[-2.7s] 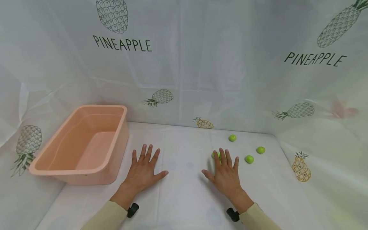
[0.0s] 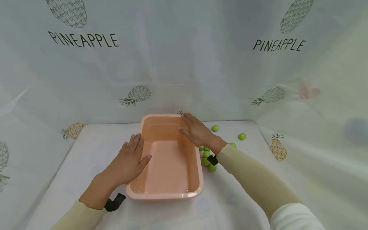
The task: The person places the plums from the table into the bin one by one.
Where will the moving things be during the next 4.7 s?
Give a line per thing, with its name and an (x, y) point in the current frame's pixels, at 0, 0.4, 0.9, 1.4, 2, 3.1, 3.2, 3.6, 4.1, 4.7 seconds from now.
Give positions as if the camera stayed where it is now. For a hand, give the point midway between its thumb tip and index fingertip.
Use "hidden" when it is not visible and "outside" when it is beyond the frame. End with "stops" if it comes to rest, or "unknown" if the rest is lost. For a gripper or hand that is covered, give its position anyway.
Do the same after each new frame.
green plum: (213, 159) (213, 159) (213, 159) (213, 159) (212, 158) (199, 129) (188, 133) (167, 145) stops
right hand: (181, 122) (178, 118) (212, 135) (222, 158) (216, 162) (202, 133) (191, 136) (171, 147) stops

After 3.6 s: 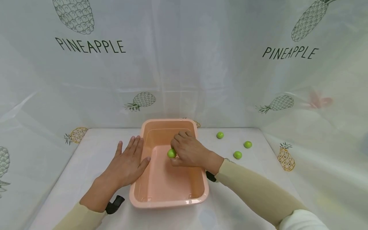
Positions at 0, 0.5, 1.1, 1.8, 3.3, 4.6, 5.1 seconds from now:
green plum: (171, 153) (169, 153) (169, 153) (168, 164) stops
green plum: hidden hidden hidden hidden (216, 176) (188, 136) (174, 141)
right hand: (175, 155) (173, 154) (173, 154) (174, 149) (220, 179) (192, 138) (178, 143)

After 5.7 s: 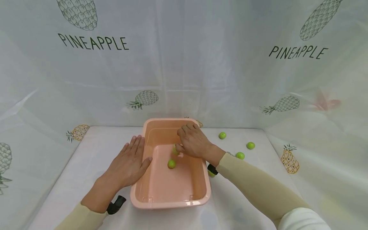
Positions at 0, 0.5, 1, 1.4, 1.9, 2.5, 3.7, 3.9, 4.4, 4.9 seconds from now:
green plum: (175, 150) (170, 156) stops
green plum: (240, 155) (240, 155) (240, 155) (240, 155) (240, 155) (239, 156) (227, 139) (212, 132) (177, 142) (178, 143)
right hand: (180, 140) (181, 138) (205, 130) (238, 148) (247, 159) (245, 160) (232, 141) (215, 134) (181, 145) (183, 146)

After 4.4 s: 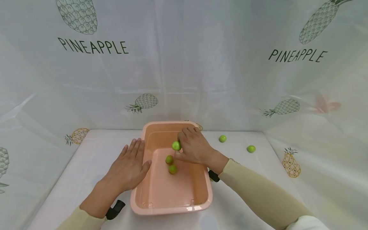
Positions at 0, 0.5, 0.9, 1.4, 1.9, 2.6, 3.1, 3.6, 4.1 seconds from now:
green plum: (177, 146) (178, 147) (179, 146) (183, 158) stops
right hand: (181, 148) (183, 149) (183, 149) (184, 146) (185, 145) (216, 134) (253, 146) (258, 153) (258, 153)

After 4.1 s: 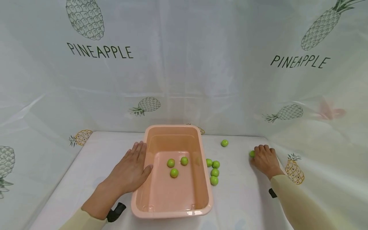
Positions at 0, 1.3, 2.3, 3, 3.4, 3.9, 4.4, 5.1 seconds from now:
green plum: (252, 154) (238, 149) (180, 150) (177, 165) stops
right hand: (260, 157) (244, 152) (185, 153) (186, 152) (185, 151) (186, 149) (194, 141) (232, 145)

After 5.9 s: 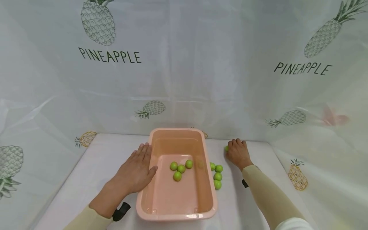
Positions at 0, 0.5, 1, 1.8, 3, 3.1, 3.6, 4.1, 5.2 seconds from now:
green plum: (227, 149) (229, 149) (214, 142) (184, 145) (177, 155) stops
right hand: (232, 151) (234, 152) (220, 146) (188, 148) (190, 143) (192, 142) (217, 145) (226, 171) (219, 189)

